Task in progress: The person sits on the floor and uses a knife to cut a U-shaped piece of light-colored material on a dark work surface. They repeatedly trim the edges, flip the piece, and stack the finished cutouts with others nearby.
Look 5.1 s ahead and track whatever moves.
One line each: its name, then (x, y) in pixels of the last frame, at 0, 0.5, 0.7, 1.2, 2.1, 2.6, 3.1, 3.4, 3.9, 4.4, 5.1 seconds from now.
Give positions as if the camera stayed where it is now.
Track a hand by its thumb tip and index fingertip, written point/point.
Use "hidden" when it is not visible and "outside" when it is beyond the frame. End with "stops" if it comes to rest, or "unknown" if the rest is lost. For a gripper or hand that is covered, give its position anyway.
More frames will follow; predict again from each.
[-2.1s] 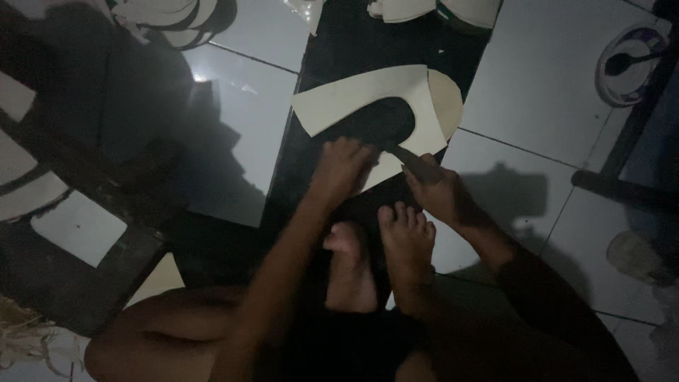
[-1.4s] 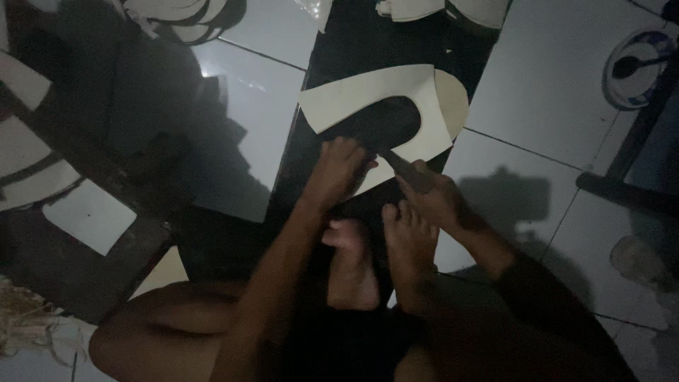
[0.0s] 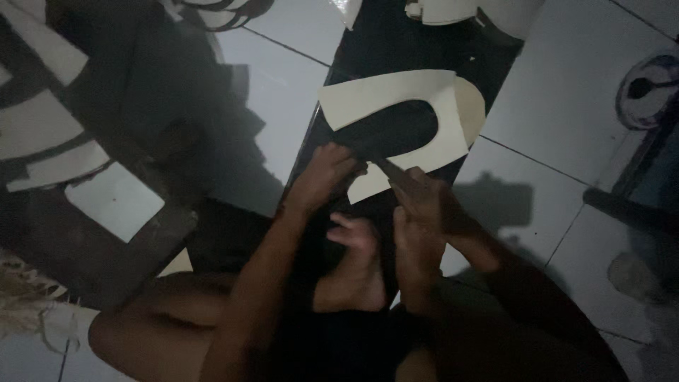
U-shaped cream and white shoe upper: (450, 115) (451, 113) (449, 115) (451, 118) (445, 122) (456, 133) (411, 254) (433, 272) (418, 229) (382, 162) (354, 145)
dark cobbler's hammer: (405, 181) (395, 180) (393, 184) (383, 188) (485, 219) (478, 218) stops
left hand: (354, 177)/(360, 169) (347, 173)/(352, 171) (345, 178)/(347, 173) (352, 181)/(340, 176) (394, 185)/(391, 155) (420, 198)/(413, 179) (371, 231)/(363, 156) (419, 311)/(417, 286) (361, 216)/(381, 203) (360, 167)/(357, 162) (394, 169)/(407, 155)
right hand: (401, 192)/(395, 172) (394, 191)/(388, 167) (391, 192)/(383, 168) (380, 194)/(370, 169) (403, 229)/(404, 219) (488, 191)/(482, 179) (470, 236)/(460, 227) (454, 259)/(449, 249) (441, 212)/(433, 201) (402, 173)/(397, 157) (406, 192)/(404, 184)

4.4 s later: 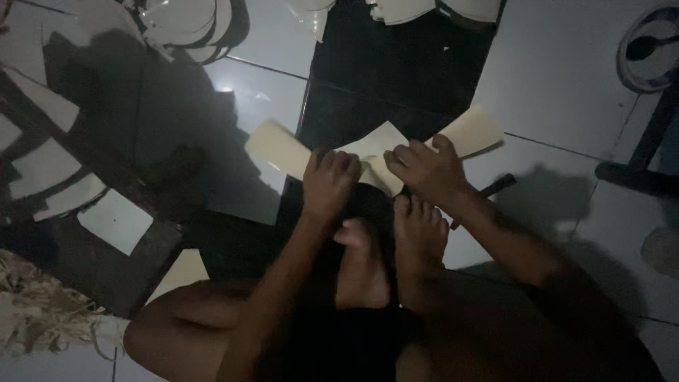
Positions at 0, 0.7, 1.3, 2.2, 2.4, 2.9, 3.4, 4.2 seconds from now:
U-shaped cream and white shoe upper: (377, 159) (348, 147) (367, 155) (315, 163) (311, 165) (306, 167) (306, 168) (299, 173)
left hand: (357, 168)/(353, 162) (388, 165)/(399, 149) (346, 172)/(337, 163) (360, 156)/(370, 145) (379, 157)/(376, 141) (381, 150)/(372, 138) (375, 147)/(367, 145) (357, 142)/(347, 148)
right hand: (399, 168)/(390, 153) (406, 186)/(403, 179) (387, 182)/(382, 166) (429, 156)/(413, 143) (416, 154)/(420, 143) (421, 148)/(422, 132) (423, 151)/(423, 144) (393, 156)/(385, 150)

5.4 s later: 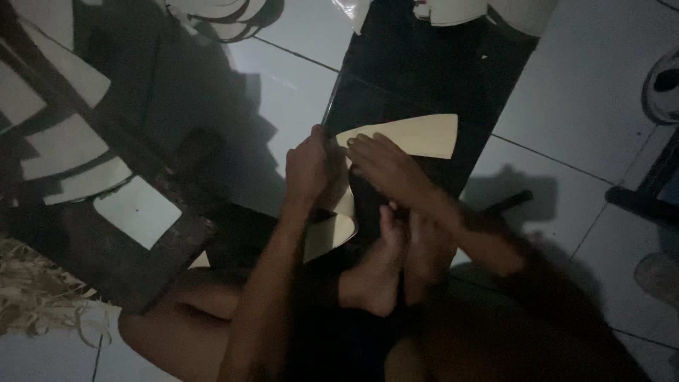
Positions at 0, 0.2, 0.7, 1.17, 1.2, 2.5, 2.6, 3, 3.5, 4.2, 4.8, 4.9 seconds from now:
U-shaped cream and white shoe upper: (342, 149) (343, 144) (400, 140) (405, 90) (405, 92) (399, 102) (399, 102) (401, 125) (405, 105) (400, 105) (409, 114) (419, 115)
left hand: (339, 146)/(322, 132) (341, 147)/(318, 133) (378, 143)/(381, 129) (386, 118)/(361, 96) (383, 116)/(362, 91) (369, 137)/(363, 124) (378, 134)/(366, 121) (379, 132)/(389, 114) (389, 114)/(376, 111) (384, 117)/(372, 119) (388, 117)/(379, 115) (391, 120)/(388, 115)
right hand: (361, 168)/(349, 148) (389, 158)/(387, 126) (438, 136)/(452, 98) (437, 134)/(452, 119) (433, 135)/(448, 119) (398, 116)/(412, 83) (405, 113)/(428, 81) (415, 148)/(414, 144) (410, 137)/(411, 119) (414, 140)/(409, 111) (424, 148)/(424, 122) (414, 160)/(413, 141)

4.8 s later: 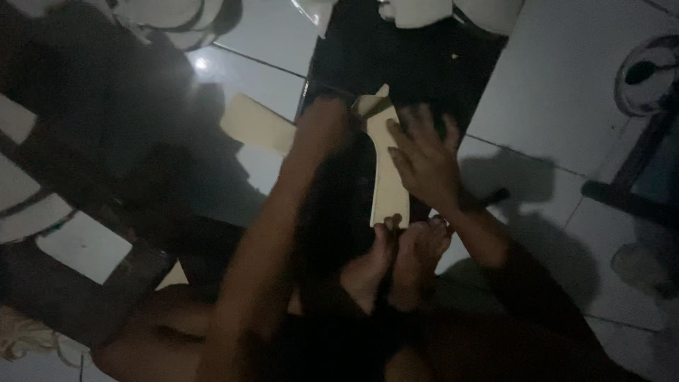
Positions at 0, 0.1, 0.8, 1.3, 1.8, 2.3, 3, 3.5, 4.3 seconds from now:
U-shaped cream and white shoe upper: (378, 112) (388, 113) (396, 145) (392, 130) (389, 121) (387, 126) (397, 135) (402, 137) (388, 120)
left hand: (357, 117)/(348, 114) (360, 119)/(357, 114) (367, 148)/(364, 136) (352, 125)/(342, 128) (342, 143)/(344, 134) (338, 153)/(327, 144) (308, 193)/(287, 175) (306, 187)/(284, 174) (356, 171)/(346, 132)
right hand: (395, 148)/(393, 121) (385, 160)/(383, 140) (390, 169)/(389, 149) (392, 157)/(385, 145) (375, 141)/(366, 129) (376, 141)/(372, 133) (351, 146)/(342, 145) (325, 178)/(321, 176) (364, 147)/(353, 122)

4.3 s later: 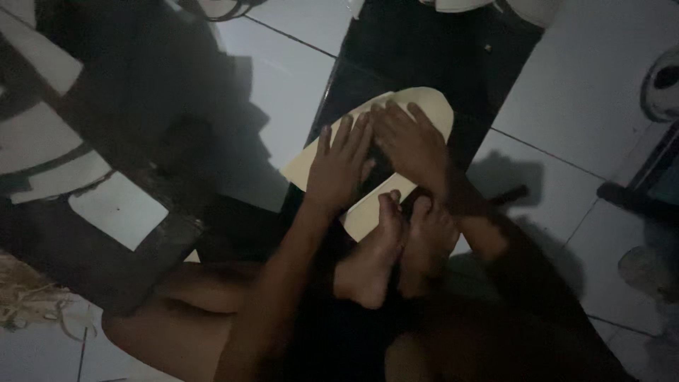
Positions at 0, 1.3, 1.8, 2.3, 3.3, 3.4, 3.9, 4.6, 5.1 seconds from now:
U-shaped cream and white shoe upper: (408, 119) (383, 43) (382, 40) (371, 43) (420, 36) (427, 44) (422, 67) (418, 124) (422, 145)
dark cobbler's hammer: (496, 201) (513, 179) (452, 162) (426, 68) (503, 112) (496, 115) (449, 121) (430, 167) (431, 105)
left hand: (373, 167)/(367, 127) (364, 109)/(358, 78) (406, 182)/(417, 154) (423, 152)/(407, 135) (427, 133)/(419, 95) (403, 145)/(408, 110) (398, 166)/(394, 129) (367, 173)/(369, 154) (395, 166)/(391, 163)
right hand: (382, 144)/(373, 119) (447, 209)/(463, 185) (428, 157)/(422, 140) (403, 72)/(402, 61) (472, 109)/(477, 100) (465, 116)/(466, 107) (423, 118)/(424, 106) (409, 164)/(405, 149) (409, 115)/(405, 107)

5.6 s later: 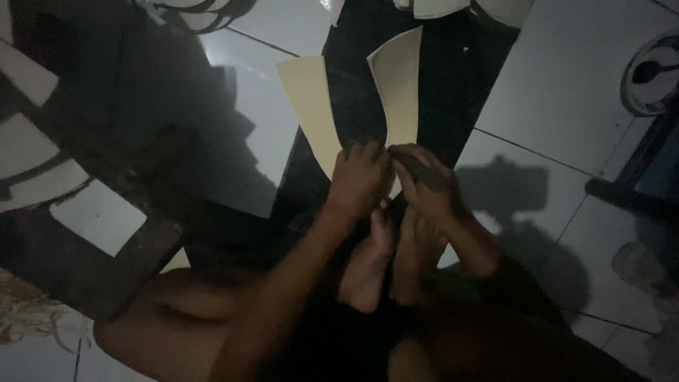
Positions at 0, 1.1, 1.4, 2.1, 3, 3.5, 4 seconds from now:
U-shaped cream and white shoe upper: (382, 186) (376, 183) (377, 184) (380, 184) (360, 185) (364, 192) (366, 188)
dark cobbler's hammer: (420, 169) (406, 95) (396, 37) (428, 146) (410, 198) (375, 207) (405, 180)
left hand: (384, 173)/(381, 158) (395, 150)/(399, 120) (395, 157)/(399, 130) (399, 162)/(372, 87) (342, 218)/(350, 192) (331, 222)/(337, 199) (355, 194)/(341, 160)
right hand: (398, 161)/(396, 149) (384, 96)/(379, 80) (369, 48)/(369, 40) (408, 134)/(403, 123) (398, 208)/(389, 185) (366, 214)/(354, 189) (385, 170)/(385, 155)

